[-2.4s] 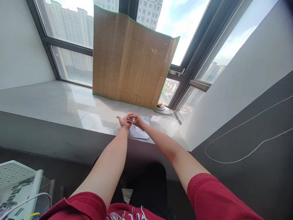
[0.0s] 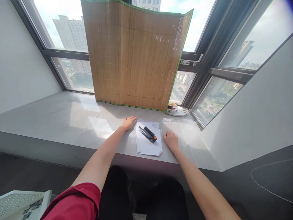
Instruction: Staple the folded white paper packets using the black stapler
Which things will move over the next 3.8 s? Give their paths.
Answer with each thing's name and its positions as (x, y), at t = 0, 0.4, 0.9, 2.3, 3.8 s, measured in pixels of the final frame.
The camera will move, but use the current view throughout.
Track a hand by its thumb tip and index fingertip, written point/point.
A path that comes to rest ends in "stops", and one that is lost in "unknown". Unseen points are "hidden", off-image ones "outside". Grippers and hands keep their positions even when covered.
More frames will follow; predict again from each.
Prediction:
left hand: (132, 122)/(137, 118) (131, 126)/(133, 123) (132, 130)/(133, 130) (142, 132)/(144, 131) (140, 137)/(145, 135)
right hand: (167, 134)/(166, 136) (166, 134)/(166, 135) (165, 133)/(164, 134) (152, 139)/(152, 135) (152, 138)/(153, 134)

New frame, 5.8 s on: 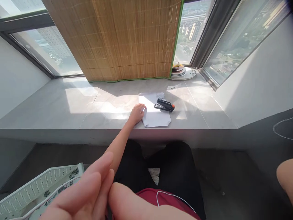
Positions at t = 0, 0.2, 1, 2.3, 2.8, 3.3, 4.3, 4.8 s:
black stapler: (165, 106) (165, 106) hidden (173, 98) stops

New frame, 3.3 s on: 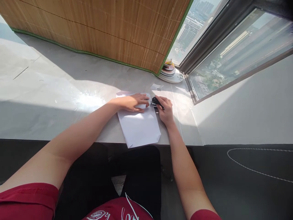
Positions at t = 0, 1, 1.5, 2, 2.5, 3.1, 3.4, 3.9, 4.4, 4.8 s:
black stapler: (157, 103) (156, 104) (155, 103) (157, 102) (162, 100) (139, 107) (136, 109) (136, 108) (148, 108) (157, 111)
folded white paper packet: (139, 120) (137, 121) (137, 121) (137, 121) (137, 121) (137, 121) (137, 121) (137, 121) (149, 120) (157, 120)
left hand: (143, 112)/(147, 108) (144, 114)/(153, 111) (144, 114)/(152, 110) (143, 114)/(152, 110) (144, 113)/(152, 105) (123, 65)/(116, 79) (120, 62)/(114, 78) (116, 60)/(112, 76) (113, 60)/(111, 76) (113, 62)/(111, 75)
right hand: (159, 105)/(154, 96) (158, 105)/(153, 95) (158, 108)/(152, 96) (159, 108)/(153, 95) (164, 104)/(165, 100) (139, 110)/(144, 109) (147, 107)/(149, 110) (161, 102)/(160, 110) (147, 112)/(147, 108) (177, 106)/(176, 115)

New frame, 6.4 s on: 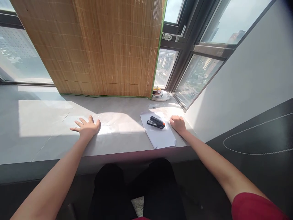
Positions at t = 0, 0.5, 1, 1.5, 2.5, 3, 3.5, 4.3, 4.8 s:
black stapler: (156, 123) (156, 123) (156, 123) (156, 123) (114, 126) (137, 124) stops
folded white paper packet: (158, 130) (158, 130) (117, 136) (114, 137) (117, 137) (141, 132) stops
left hand: (98, 120)/(91, 119) (98, 120)/(90, 118) (96, 120)/(91, 118) (95, 121)/(91, 119) (94, 121)/(91, 119) (94, 120)/(91, 120) (94, 123)/(93, 121) (134, 130)/(132, 124) (134, 131)/(131, 124)
right hand: (171, 119)/(171, 121) (150, 114)/(150, 109) (117, 115)/(120, 109) (142, 111)/(143, 115) (114, 130)/(117, 128) (136, 126)/(140, 125) (152, 114)/(155, 121) (143, 122)/(142, 119) (148, 118)/(152, 126)

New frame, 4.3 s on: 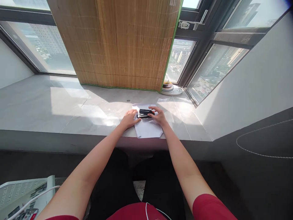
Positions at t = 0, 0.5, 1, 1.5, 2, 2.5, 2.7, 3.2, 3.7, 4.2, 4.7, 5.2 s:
strip of staples: hidden hidden hidden hidden hidden (128, 108) (136, 109) (144, 106) (153, 103) (161, 100) stops
left hand: (140, 119)/(139, 113) (140, 119)/(138, 113) (140, 120)/(137, 111) (131, 104)/(138, 105) (132, 110)/(134, 106) (128, 106)/(126, 105) (136, 110)/(134, 108) (137, 110)/(137, 110) (117, 109)/(119, 118) (119, 108)/(120, 117) (125, 98)/(125, 102) (130, 104)/(130, 105)
right hand: (149, 112)/(149, 109) (155, 109)/(159, 116) (148, 114)/(148, 111) (149, 114)/(145, 114) (150, 112)/(148, 111) (147, 118)/(147, 114) (144, 113)/(145, 111) (140, 113)/(134, 109) (165, 100)/(163, 99) (165, 104)/(164, 102) (164, 106)/(163, 106) (164, 106)/(164, 106)

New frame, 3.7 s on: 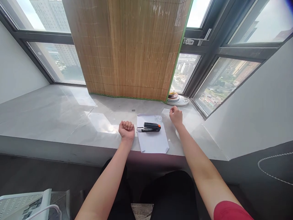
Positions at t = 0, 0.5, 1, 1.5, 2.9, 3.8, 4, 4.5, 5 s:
black stapler: (151, 127) (151, 127) (151, 127) (151, 127) (157, 119) (159, 119) (161, 118) (158, 124) (170, 111)
strip of staples: (133, 110) (133, 110) (133, 110) (135, 114) (145, 121) hidden hidden hidden hidden
strip of staples: (159, 114) (168, 111) (168, 111) (168, 111) (168, 111) (168, 111) (168, 111) (168, 111) hidden
left hand: (122, 119)/(124, 128) (124, 119)/(125, 128) (130, 108)/(130, 112) (136, 114)/(136, 115) (149, 123)/(150, 122) (150, 122)/(150, 122) (150, 121)/(148, 120) (152, 130)/(150, 123) (147, 117)/(147, 118)
right hand: (171, 111)/(169, 110) (171, 115)/(170, 113) (170, 118)/(169, 117) (171, 117)/(170, 118) (156, 123)/(155, 119) (158, 123)/(156, 119) (159, 122)/(157, 118) (152, 129)/(151, 128) (168, 113)/(169, 109)

